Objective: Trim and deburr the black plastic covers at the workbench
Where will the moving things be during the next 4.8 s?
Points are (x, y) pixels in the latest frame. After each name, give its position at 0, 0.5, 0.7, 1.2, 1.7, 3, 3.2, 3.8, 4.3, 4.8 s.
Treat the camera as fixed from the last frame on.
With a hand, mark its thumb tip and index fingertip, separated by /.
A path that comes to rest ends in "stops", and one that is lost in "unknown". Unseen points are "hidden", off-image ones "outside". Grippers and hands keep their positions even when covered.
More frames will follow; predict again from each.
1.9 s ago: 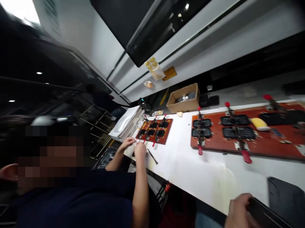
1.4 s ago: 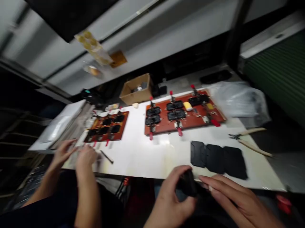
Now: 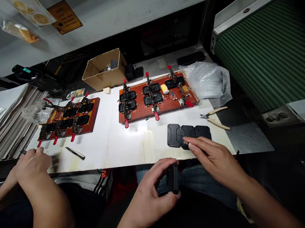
black plastic cover: (173, 178) (144, 141) (142, 142) (140, 146) (138, 148) (134, 163) (135, 154) (137, 139) stops
black plastic cover: (174, 135) (174, 135) (174, 135) (174, 135) (174, 135) (174, 135) (174, 135) (174, 135) (150, 137) (148, 137)
black plastic cover: (188, 135) (188, 135) (162, 139) (154, 145) (164, 139) stops
black plastic cover: (203, 134) (196, 134) (179, 135) (178, 136) (177, 136) (177, 136) (177, 136) (177, 136) (177, 136) (177, 139)
slim metal utility knife: (188, 144) (203, 133) (184, 134) (185, 126) stops
yellow-handled deburring tool: (164, 89) (164, 89) (164, 89) (164, 89) (164, 89) (164, 89) (164, 89) (162, 92) (158, 86) (186, 140)
left hand: (177, 193)/(176, 163) (147, 138)/(136, 130) (138, 141)/(133, 135) (125, 140)/(132, 131) (131, 136)/(133, 137) (120, 147)/(125, 152) (110, 145)/(118, 153) unknown
right hand: (192, 147)/(184, 139) (195, 137)/(197, 127) (182, 137)/(180, 129) (156, 140)/(153, 132) (147, 163)/(137, 155) (143, 167)/(125, 156) (140, 159)/(128, 147) (164, 86)/(163, 88) (160, 90)/(157, 84) (185, 139)/(182, 139)

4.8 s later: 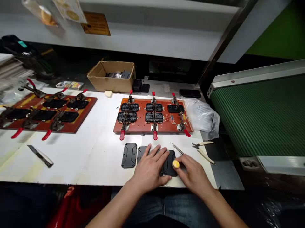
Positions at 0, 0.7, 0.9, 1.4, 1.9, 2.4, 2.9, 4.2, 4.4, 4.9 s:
black plastic cover: (142, 154) (140, 152) (141, 151) (141, 153) (141, 154) (139, 155) (139, 156) (139, 154) (141, 155) (138, 159)
black plastic cover: (156, 158) (156, 157) (156, 156) (157, 158) (157, 158) (157, 162) (158, 163) (158, 161) (157, 161) (165, 167)
yellow-handled deburring tool: (176, 164) (176, 152) (177, 148) (177, 163) (179, 168) (169, 166) (166, 173) (165, 150) (165, 163) (159, 163)
left hand: (169, 177)/(170, 151) (171, 176)/(169, 151) (171, 176)/(169, 151) (171, 176)/(169, 151) (171, 177)/(169, 152) (160, 179)/(160, 150) (158, 176)/(156, 150) (159, 175)/(157, 150) (159, 174)/(157, 150) (169, 187)/(170, 154)
right hand: (178, 165)/(176, 163) (175, 158)/(175, 154) (175, 156)/(176, 153) (177, 163)/(175, 161) (181, 167)/(178, 165) (168, 169)/(167, 165) (166, 170)/(162, 169) (167, 159)/(165, 158) (169, 162)/(164, 163) unknown

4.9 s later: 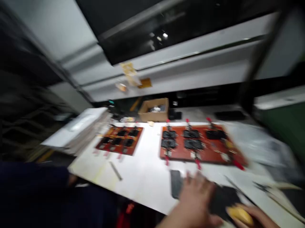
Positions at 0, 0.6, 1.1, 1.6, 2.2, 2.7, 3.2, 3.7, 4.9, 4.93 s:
black plastic cover: (176, 184) (176, 184) (176, 184) (176, 184) (176, 184) (176, 184) (183, 186) (185, 197) (184, 194) (184, 194)
black plastic cover: (186, 185) (184, 190) (183, 186) (185, 190) (184, 190) (185, 190) (196, 195) hidden (193, 199) (193, 199)
black plastic cover: (217, 201) (213, 186) (214, 184) stops
yellow-handled deburring tool: (208, 194) (199, 192) (192, 195) (187, 178) (186, 181) (199, 202) (198, 188) (179, 191) (175, 175) (176, 177)
left hand: outside/(221, 185) (193, 213)/(184, 175) (192, 204)/(183, 173) (193, 208)/(181, 175) (193, 205)/(182, 175) (194, 208)/(182, 176) (183, 204)/(176, 175) (182, 204)/(174, 176) (182, 204)/(172, 173) (182, 204)/(172, 174)

